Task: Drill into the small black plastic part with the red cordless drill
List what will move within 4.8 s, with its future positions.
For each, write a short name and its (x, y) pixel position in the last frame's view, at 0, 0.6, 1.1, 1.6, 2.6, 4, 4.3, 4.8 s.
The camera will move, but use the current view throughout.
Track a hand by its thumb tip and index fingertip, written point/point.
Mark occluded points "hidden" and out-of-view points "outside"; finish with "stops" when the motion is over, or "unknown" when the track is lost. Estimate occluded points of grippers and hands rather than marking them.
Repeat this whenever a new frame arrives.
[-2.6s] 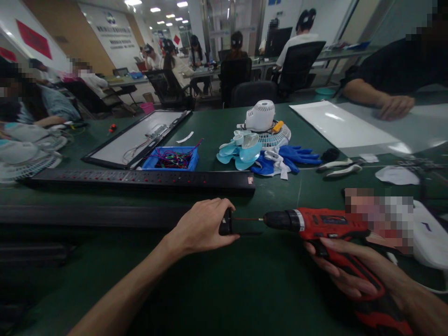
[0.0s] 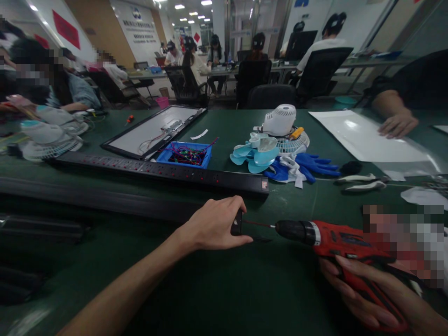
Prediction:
right hand: (330, 256)/(330, 274) (330, 255)/(327, 273) (329, 255)/(314, 255) (332, 252)/(319, 265) (328, 256)/(336, 281) (330, 256)/(332, 277) stops

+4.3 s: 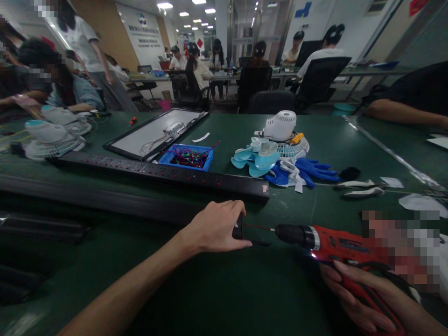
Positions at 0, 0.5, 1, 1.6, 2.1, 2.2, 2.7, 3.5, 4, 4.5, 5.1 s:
right hand: (327, 260)/(331, 281) (329, 260)/(333, 283) (328, 259)/(330, 281) (333, 256)/(309, 267) (329, 247)/(305, 266) (327, 247)/(306, 267) (328, 262)/(314, 272) (326, 263)/(334, 288) (328, 264)/(336, 287) stops

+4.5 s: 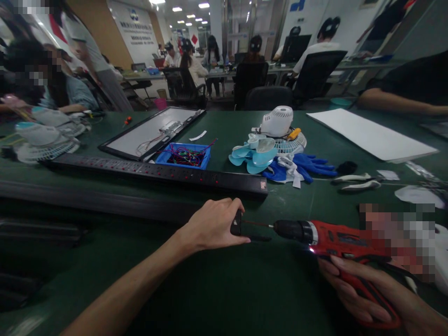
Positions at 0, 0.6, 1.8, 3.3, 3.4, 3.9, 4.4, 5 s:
right hand: (327, 256)/(335, 279) (327, 257)/(335, 278) (330, 257)/(342, 284) (332, 253)/(314, 258) (332, 251)/(310, 256) (333, 253)/(311, 258) (331, 252)/(328, 274) (329, 254)/(334, 276)

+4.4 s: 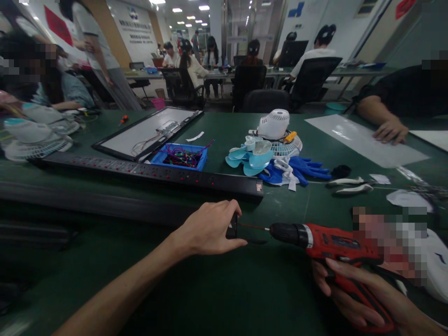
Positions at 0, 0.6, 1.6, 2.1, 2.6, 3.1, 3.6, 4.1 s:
right hand: (325, 256)/(321, 278) (322, 258)/(327, 280) (320, 257)/(326, 281) (320, 257)/(328, 283) (320, 255)/(320, 277) (322, 246)/(304, 265) (323, 256)/(310, 272) (318, 256)/(322, 277)

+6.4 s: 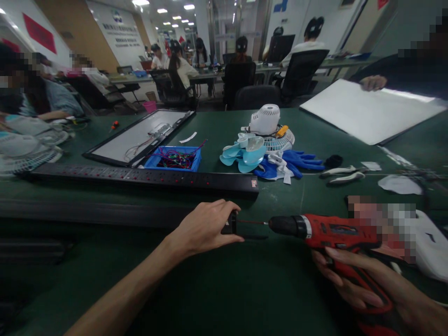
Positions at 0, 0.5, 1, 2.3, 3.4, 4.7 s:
right hand: (322, 248)/(320, 265) (321, 244)/(324, 271) (319, 246)/(299, 248) (320, 250)/(310, 262) (318, 249)/(310, 260) (318, 249)/(325, 269)

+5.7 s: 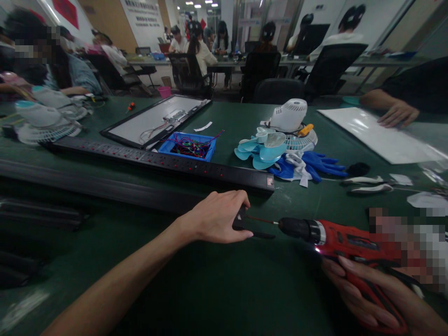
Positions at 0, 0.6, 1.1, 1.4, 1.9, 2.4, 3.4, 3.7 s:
right hand: (335, 255)/(339, 279) (338, 258)/(321, 267) (341, 249)/(318, 267) (340, 255)/(320, 270) (336, 262)/(321, 270) unknown

